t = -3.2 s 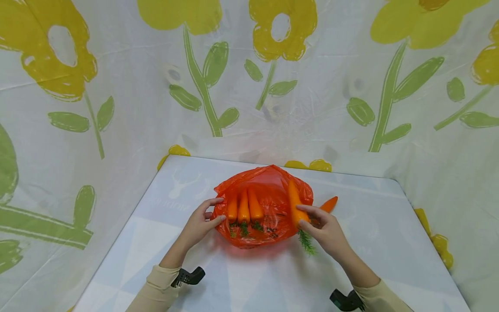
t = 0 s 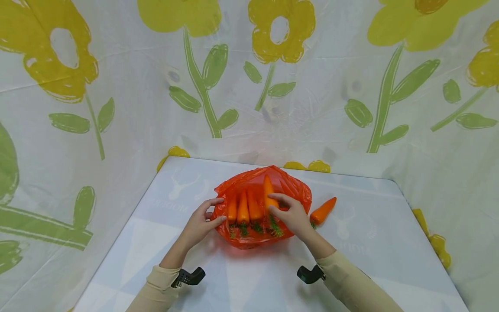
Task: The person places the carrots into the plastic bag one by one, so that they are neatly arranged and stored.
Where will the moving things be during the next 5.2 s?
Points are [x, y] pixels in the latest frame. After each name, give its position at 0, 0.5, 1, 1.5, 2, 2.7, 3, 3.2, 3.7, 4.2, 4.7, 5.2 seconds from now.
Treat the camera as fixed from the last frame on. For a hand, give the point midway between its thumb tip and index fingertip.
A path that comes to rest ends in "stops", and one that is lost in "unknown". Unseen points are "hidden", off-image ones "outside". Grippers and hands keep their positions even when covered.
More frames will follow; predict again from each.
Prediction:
orange carrot with green leaves: [270, 197] [268, 196] [268, 199] [266, 205] stops
right hand: [266, 201] [264, 200] [264, 203] [262, 209] [261, 212] [261, 213] [261, 212] [262, 212] [264, 211] [273, 209] [280, 209] [282, 210]

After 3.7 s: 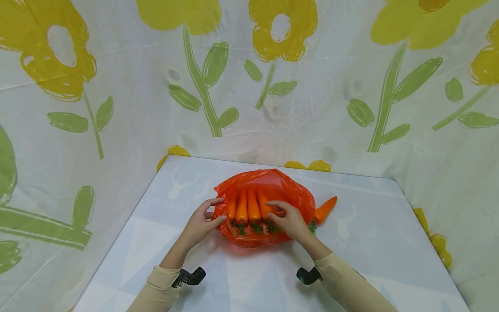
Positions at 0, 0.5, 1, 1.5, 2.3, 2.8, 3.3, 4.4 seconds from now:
right hand: [265, 210] [274, 209] [280, 209] [283, 210] [304, 206] [314, 206] [323, 208] [318, 213]

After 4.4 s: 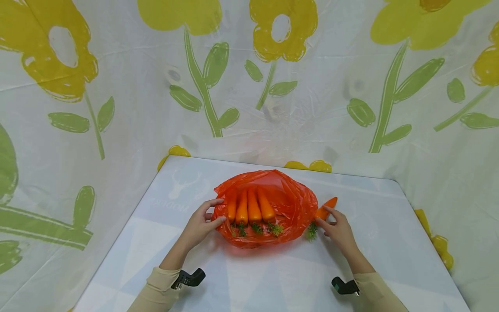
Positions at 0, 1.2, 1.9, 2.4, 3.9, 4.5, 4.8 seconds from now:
orange carrot with green leaves: [325, 210] [334, 214] [336, 213] [337, 214] [337, 212] [334, 211] [333, 209]
right hand: [319, 213] [332, 220] [331, 219] [333, 221] [332, 219] [331, 217] [330, 215]

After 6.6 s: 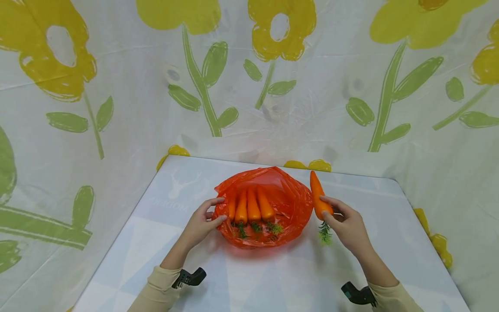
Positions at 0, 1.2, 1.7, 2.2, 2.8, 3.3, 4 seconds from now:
orange carrot with green leaves: [320, 197] [297, 200] [288, 203] [281, 203] [276, 198] [277, 198] [277, 202]
right hand: [320, 205] [296, 209] [288, 211] [279, 209] [273, 202] stops

